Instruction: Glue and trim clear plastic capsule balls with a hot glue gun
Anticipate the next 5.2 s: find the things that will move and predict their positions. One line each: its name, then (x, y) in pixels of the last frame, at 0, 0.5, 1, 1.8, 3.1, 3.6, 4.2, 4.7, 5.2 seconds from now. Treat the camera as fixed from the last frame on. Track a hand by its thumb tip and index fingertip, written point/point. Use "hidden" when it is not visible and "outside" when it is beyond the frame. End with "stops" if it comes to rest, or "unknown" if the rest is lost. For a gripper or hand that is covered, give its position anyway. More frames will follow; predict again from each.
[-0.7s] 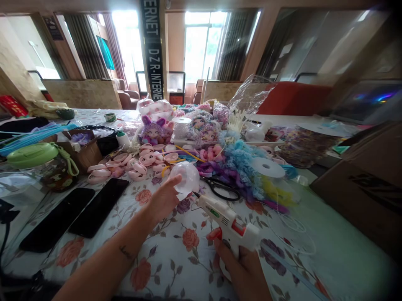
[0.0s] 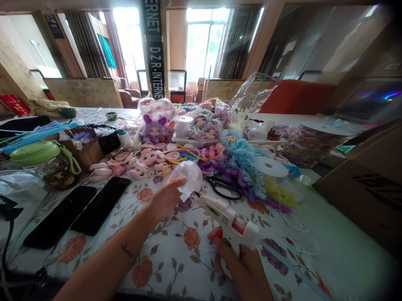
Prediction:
clear plastic capsule ball with white ribbon: (187, 179) (188, 179) (188, 179) (188, 178) (188, 178) (188, 178) (180, 172) (187, 179) (190, 179)
white hot glue gun: (232, 226) (230, 225) (230, 226) (229, 231) hidden hidden (383, 248) (369, 226) (358, 209)
left hand: (187, 177)/(189, 167) (188, 179)/(188, 166) (188, 180)/(188, 167) (188, 180)/(189, 167) (187, 180)/(188, 169) (187, 179)/(188, 168) (174, 166)/(180, 161) (179, 171)/(185, 165) (179, 168)/(191, 169)

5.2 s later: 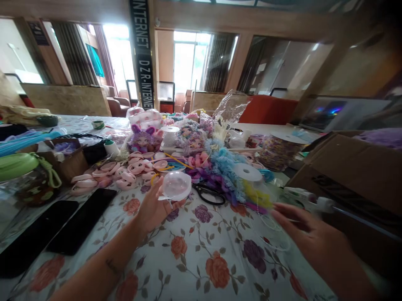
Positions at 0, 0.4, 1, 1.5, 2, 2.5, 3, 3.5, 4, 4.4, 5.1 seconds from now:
clear plastic capsule ball with white ribbon: (177, 186) (182, 190) (191, 196) (183, 203) (185, 204) (187, 202) (186, 203) (188, 198) stops
left hand: (165, 177)/(178, 177) (170, 179)/(187, 183) (182, 191)/(180, 179) (184, 192)/(181, 184) (182, 191)/(184, 186) (181, 190)/(185, 186) (179, 187)/(184, 188) (184, 192)/(185, 181) (183, 192)/(183, 179) (178, 190)/(181, 181) (182, 193)/(183, 179)
right hand: (269, 214)/(271, 211) (185, 203)/(188, 175) (187, 209)/(191, 183) (176, 214)/(183, 188) (176, 216)/(185, 192) (179, 210)/(184, 193) (179, 204)/(182, 196) (187, 196)/(182, 190) (191, 192)/(183, 186) (193, 193)/(181, 191) (194, 192)/(182, 183)

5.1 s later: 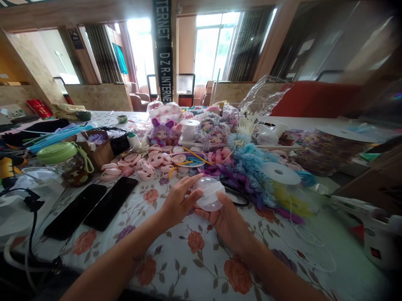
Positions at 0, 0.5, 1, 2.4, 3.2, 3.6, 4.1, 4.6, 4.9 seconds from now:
left hand: (202, 189)/(203, 175) (202, 194)/(202, 177) (205, 198)/(205, 179) (210, 210)/(208, 182) (209, 201)/(207, 178) (212, 209)/(208, 182) (212, 210)/(209, 182) (209, 203)/(208, 184) (201, 197)/(208, 183)
right hand: (216, 189)/(202, 179) (216, 188)/(199, 187) (217, 188)/(199, 190) (219, 194)/(205, 190) (221, 190)/(203, 184) (220, 189)/(204, 186) (220, 192)/(205, 180) (214, 194)/(205, 184) (211, 198)/(206, 184)

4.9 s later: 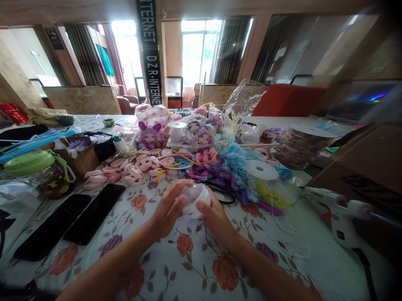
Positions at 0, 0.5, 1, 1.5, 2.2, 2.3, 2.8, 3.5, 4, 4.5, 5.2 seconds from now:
left hand: (187, 198)/(193, 184) (193, 206)/(197, 183) (195, 206)/(195, 183) (196, 205)/(197, 182) (193, 204)/(194, 179) (192, 203)/(194, 179) (192, 201)/(194, 178) (184, 202)/(192, 176) (197, 211)/(194, 175) (192, 220)/(193, 177) (187, 217)/(192, 179)
right hand: (196, 199)/(192, 185) (201, 198)/(194, 183) (193, 210)/(191, 182) (197, 205)/(193, 183) (205, 193)/(192, 178) (206, 191)/(192, 179) (201, 194)/(194, 181) (205, 199)/(195, 178) (196, 212)/(197, 176) (201, 208)/(198, 180) (209, 203)/(196, 182)

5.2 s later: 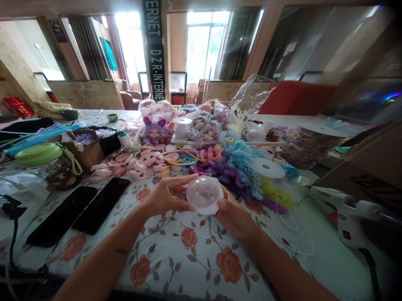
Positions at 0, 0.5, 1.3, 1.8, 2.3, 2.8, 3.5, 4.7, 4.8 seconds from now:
clear plastic capsule ball with white ribbon: (204, 195) (205, 194) (204, 189) (206, 189) (202, 190) (203, 194) (203, 194) (199, 192) (197, 189)
left hand: (193, 212)/(198, 175) (194, 205)/(196, 176) (201, 205)/(197, 176) (202, 199)/(195, 169) (196, 194)/(201, 192) (200, 208)/(203, 207) (202, 204)/(207, 208) (203, 209)/(200, 173) (201, 205)/(195, 170)
right hand: (217, 199)/(202, 178) (220, 189)/(200, 179) (216, 184)/(198, 177) (218, 184)/(203, 178) (212, 183)/(199, 180) (212, 184)/(195, 186) (212, 189)/(196, 187) (215, 187)/(198, 184) (215, 186)/(197, 182)

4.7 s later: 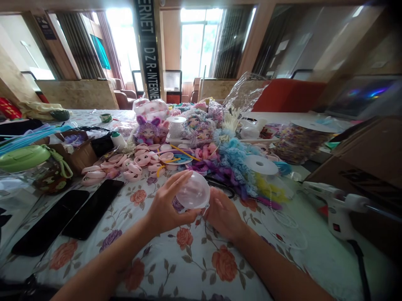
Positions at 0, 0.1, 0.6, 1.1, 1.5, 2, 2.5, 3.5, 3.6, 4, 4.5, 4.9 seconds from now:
clear plastic capsule ball with white ribbon: (193, 191) (191, 189) (184, 182) (184, 182) (189, 189) (194, 196) (188, 191) (184, 188) (186, 189) (190, 192) (193, 192) (200, 193)
left hand: (197, 209)/(193, 173) (195, 205)/(189, 169) (188, 188)/(180, 165) (181, 188)/(181, 165) (182, 193)/(186, 172) (182, 190)/(196, 180) (174, 179)/(197, 184) (172, 175)/(194, 181) (175, 177)/(195, 180) (181, 181)/(192, 176) (181, 180)/(194, 180) (184, 181)/(188, 172)
right hand: (209, 186)/(192, 184) (209, 185)/(192, 182) (205, 188)/(191, 181) (211, 185)/(196, 184) (211, 191)/(207, 185) (196, 203)/(197, 182) (198, 197)/(191, 177) (195, 200)/(193, 177) (198, 195)/(193, 176) (197, 192)/(191, 179) (200, 191)/(198, 176) (209, 179)/(200, 184)

